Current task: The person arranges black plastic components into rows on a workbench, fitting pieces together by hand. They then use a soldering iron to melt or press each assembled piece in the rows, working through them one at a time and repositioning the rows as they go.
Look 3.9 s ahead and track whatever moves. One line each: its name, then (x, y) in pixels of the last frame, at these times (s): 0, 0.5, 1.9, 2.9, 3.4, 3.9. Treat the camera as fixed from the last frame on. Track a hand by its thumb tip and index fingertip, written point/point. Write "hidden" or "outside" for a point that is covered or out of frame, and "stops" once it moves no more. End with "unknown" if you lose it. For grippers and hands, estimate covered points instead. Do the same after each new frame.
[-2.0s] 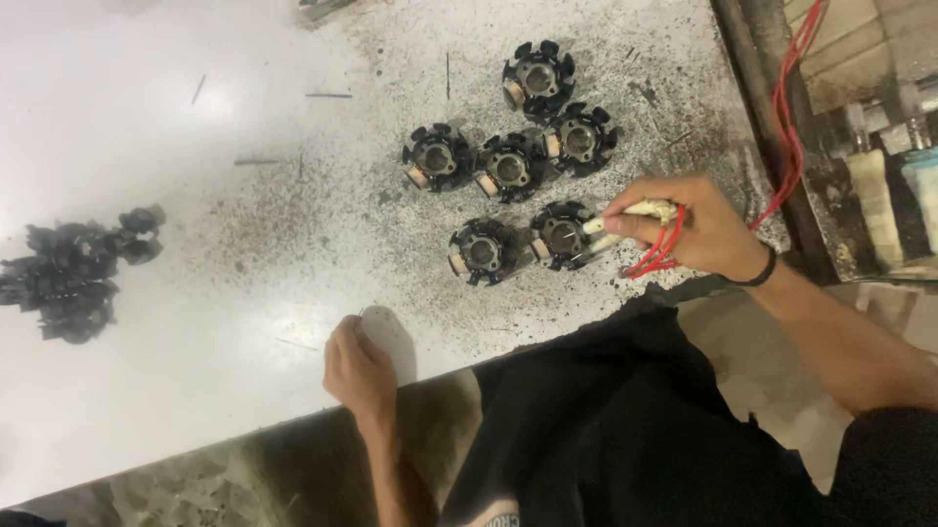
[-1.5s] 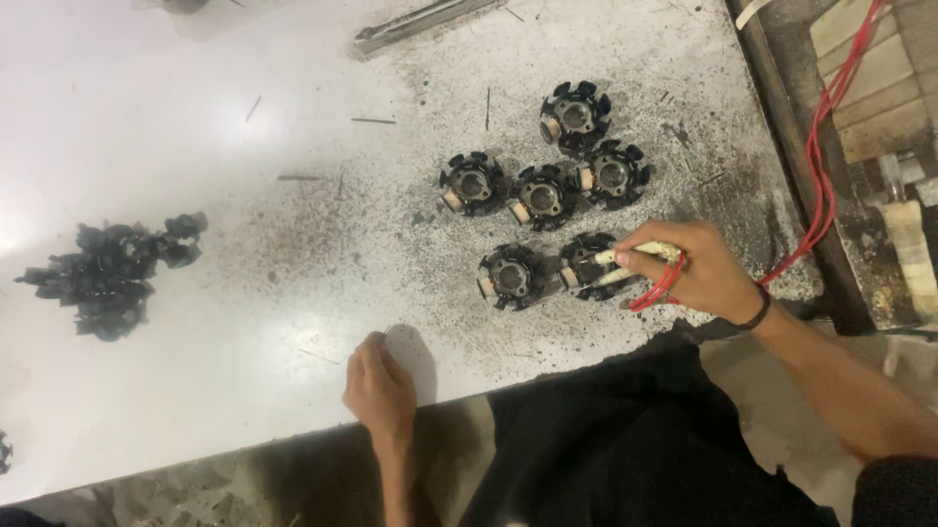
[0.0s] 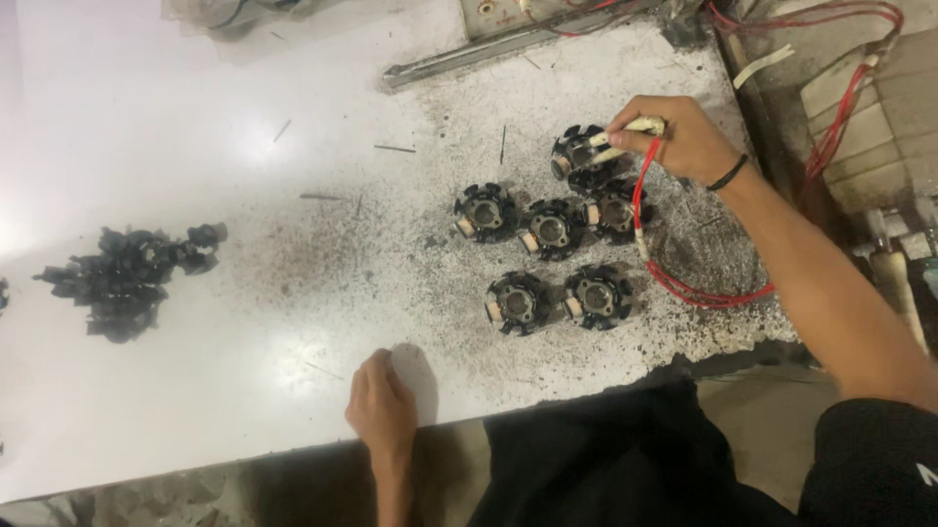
cream test probe with red wires: (627, 136) (589, 210) (528, 196) hidden hidden hidden
round black stator: (583, 155) (583, 155) (583, 155) (583, 155) (590, 150) (598, 268)
round black stator: (619, 212) (619, 212) (619, 212) (619, 212) (619, 212) (602, 287)
right hand: (610, 139)/(607, 129) (572, 222)/(568, 213) (515, 201)/(515, 195) outside/(928, 18) (622, 191)/(560, 142) (611, 324)/(568, 242)

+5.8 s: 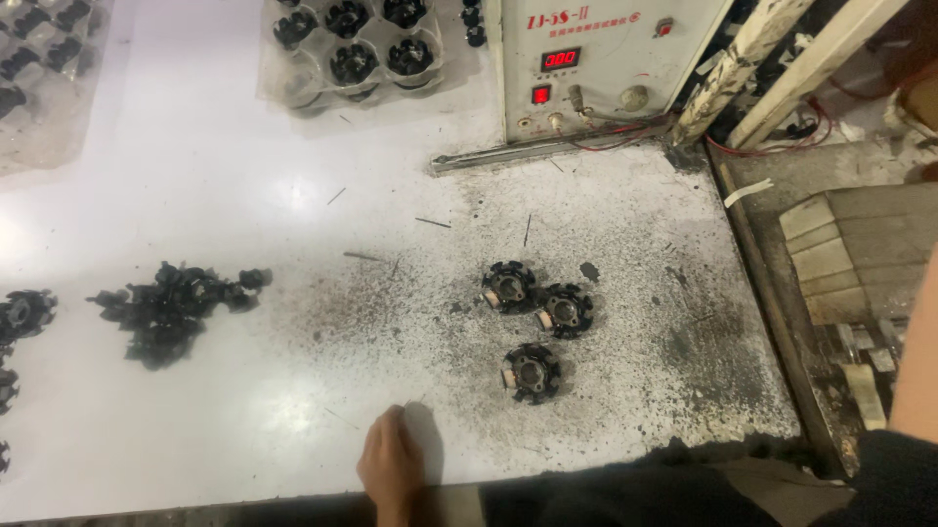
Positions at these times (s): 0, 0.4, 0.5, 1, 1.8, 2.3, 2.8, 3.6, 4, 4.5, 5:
round black stator: (564, 310) (564, 310) (564, 310) (532, 373) (492, 260) hidden hidden hidden hidden hidden hidden
round black stator: (531, 373) (531, 373) (531, 373) (531, 373) (494, 275) hidden hidden hidden hidden hidden hidden
thin solder wire: hidden hidden hidden hidden hidden hidden hidden (374, 370) (349, 362) (340, 405) (330, 416)
left hand: (398, 422)/(397, 409) (397, 428)/(395, 413) (399, 430)/(399, 416) (399, 429)/(401, 416) (403, 415)/(403, 405) (403, 411)/(404, 403) (385, 404)/(381, 388) (337, 494)/(342, 489) (328, 433)/(334, 427) (337, 434)/(359, 419) (227, 511)/(178, 506)

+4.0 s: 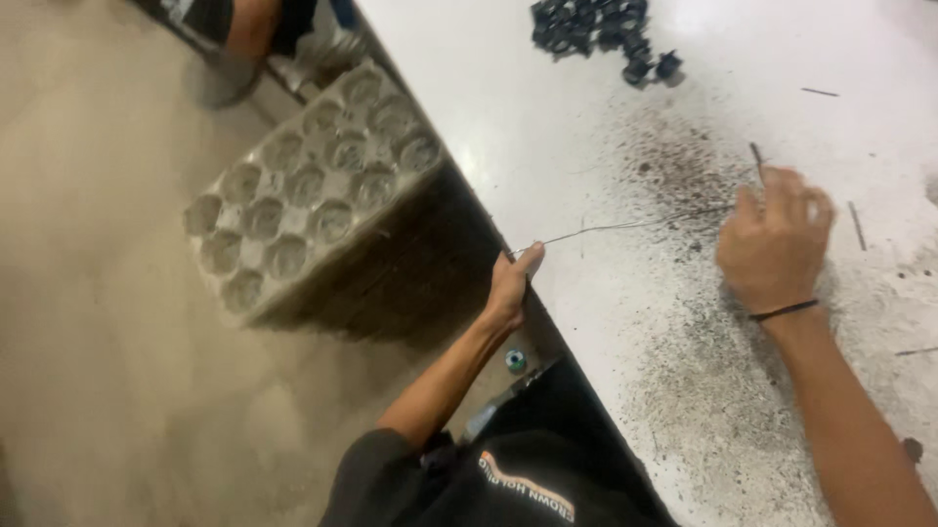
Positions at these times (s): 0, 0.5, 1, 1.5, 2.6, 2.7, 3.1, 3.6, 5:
thin solder wire: (623, 225) (601, 243) (596, 257) stops
stack of clear moulded plastic trays: (311, 190) (311, 190) (295, 206) (346, 234) (364, 224) (365, 231) (364, 220) (474, 233) (474, 233)
pile of black plastic components: (601, 29) hidden hidden hidden hidden hidden hidden (614, 5) (783, 158)
left hand: (543, 239)/(539, 238) (546, 248)/(559, 258) (433, 186)/(426, 148) (463, 282)/(473, 250) (371, 260)/(346, 233) (375, 266)/(350, 241) (383, 216)/(345, 183) outside (803, 216)/(788, 84)
right hand: (721, 216)/(734, 196) (591, 265)/(615, 210) (584, 264)/(614, 215) (585, 265)/(612, 215) (586, 274)/(610, 222) (587, 274)/(611, 222) (582, 268)/(606, 213) (580, 265)/(604, 215) (760, 102)/(764, 63)

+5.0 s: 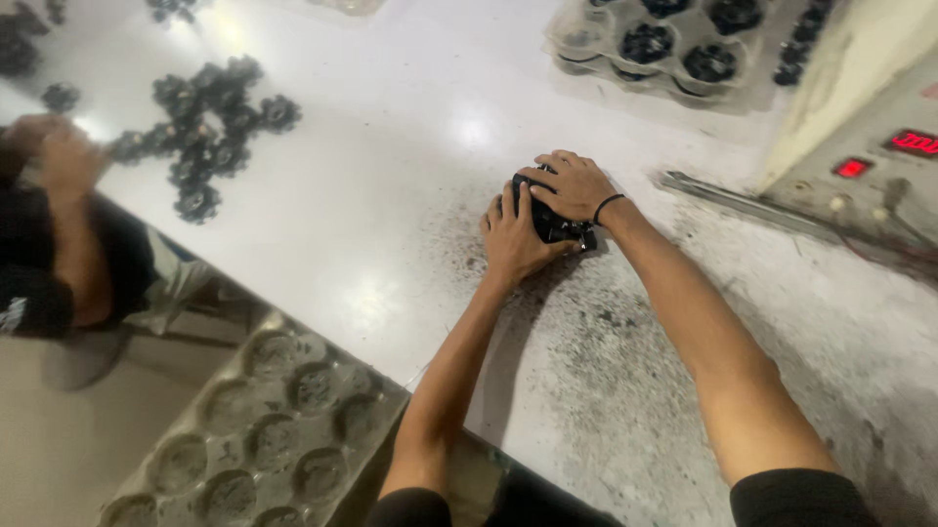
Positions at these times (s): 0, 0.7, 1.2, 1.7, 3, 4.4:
pile of black plastic components: (553, 212) (894, 406) (858, 377) (871, 386) stops
small black plastic component: hidden hidden hidden (728, 346) (700, 341) (701, 332)
small black plastic component: hidden hidden hidden hidden (712, 415) (686, 374)
left hand: (592, 241)/(524, 166) (865, 438)/(839, 313) (585, 242)/(567, 203) (718, 353)/(734, 330) (678, 375)/(717, 358) (671, 398)/(727, 350)
right hand: (514, 185)/(502, 160) (834, 327)/(834, 288) (745, 391)/(783, 332) (739, 411)/(751, 408) (703, 419)/(714, 411) (750, 362)/(774, 356)

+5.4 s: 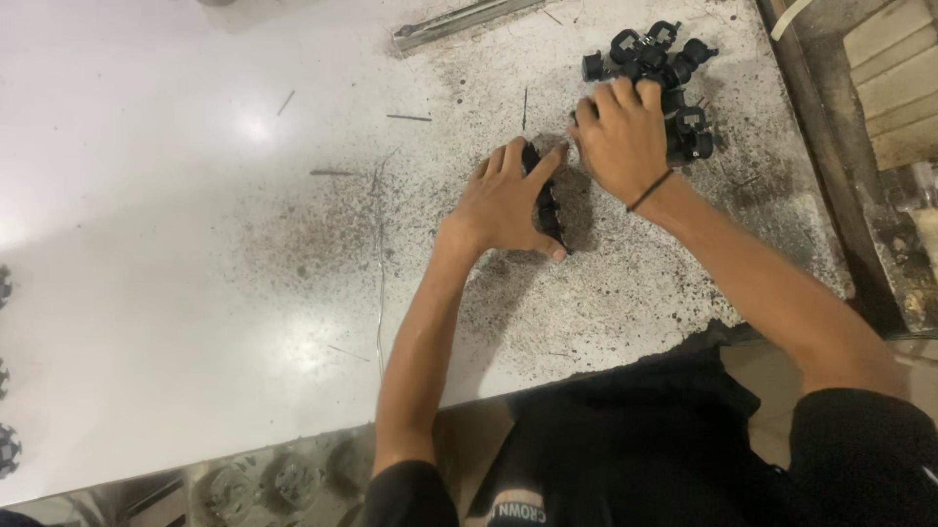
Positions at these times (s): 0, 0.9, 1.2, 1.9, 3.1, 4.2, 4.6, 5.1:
small black plastic component: hidden (585, 174) (579, 300) (570, 291) stops
small black plastic component: hidden hidden hidden (605, 306) (576, 311) stops
small black plastic component: (594, 67) (594, 67) (594, 67) (594, 67) (594, 67) (591, 64) (543, 131) hidden
left hand: (555, 263)/(558, 144) (551, 256)/(535, 172) (557, 281)/(557, 268) (564, 305)/(566, 291) (526, 147)/(525, 130) (525, 129)/(523, 108) (521, 136)/(520, 111) (541, 136)/(548, 124)
right hand: (573, 128)/(587, 108) (593, 179)/(584, 160) (593, 318)/(589, 298) (605, 328)/(614, 302) (592, 180)/(604, 164) (590, 61)/(582, 48) (568, 116)/(563, 99) (592, 148)/(583, 117)

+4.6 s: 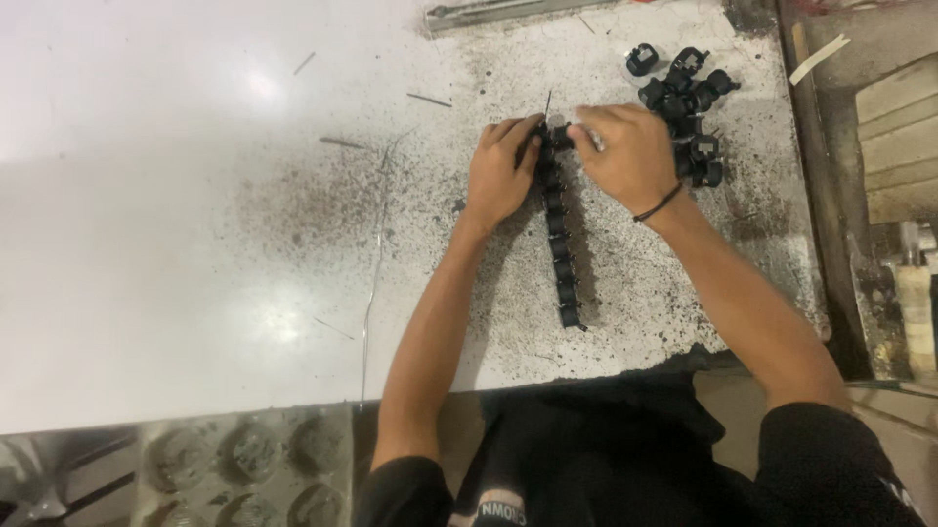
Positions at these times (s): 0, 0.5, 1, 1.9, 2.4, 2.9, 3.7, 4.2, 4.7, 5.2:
small black plastic component: hidden (589, 139) (570, 136) hidden hidden hidden hidden hidden hidden hidden
small black plastic component: hidden hidden (611, 169) (575, 161) hidden hidden hidden hidden hidden hidden
small black plastic component: hidden hidden hidden hidden (617, 167) (583, 227) (574, 199) hidden hidden hidden
small black plastic component: hidden hidden hidden hidden (664, 93) (664, 93) (664, 93) (649, 111) (596, 241) hidden
small black plastic component: hidden hidden hidden hidden hidden (680, 167) (680, 167) (680, 167) (680, 167) (644, 263)
left hand: (538, 139)/(540, 114) (557, 143)/(564, 132) (571, 139)/(580, 114) (570, 175)/(590, 138) (574, 171)/(593, 141) (573, 199)/(596, 146) (578, 225)/(594, 141) (579, 243)/(605, 136) (579, 245)/(590, 141) (582, 271)/(613, 150)
right hand: (586, 127)/(584, 110) (604, 162)/(600, 131) (601, 189)/(615, 159) (622, 114)/(620, 111) (630, 174)/(633, 162) (593, 232)/(602, 227) (591, 252)/(604, 251) (637, 123)/(641, 114) (602, 242)/(613, 237) (636, 281)/(645, 258)

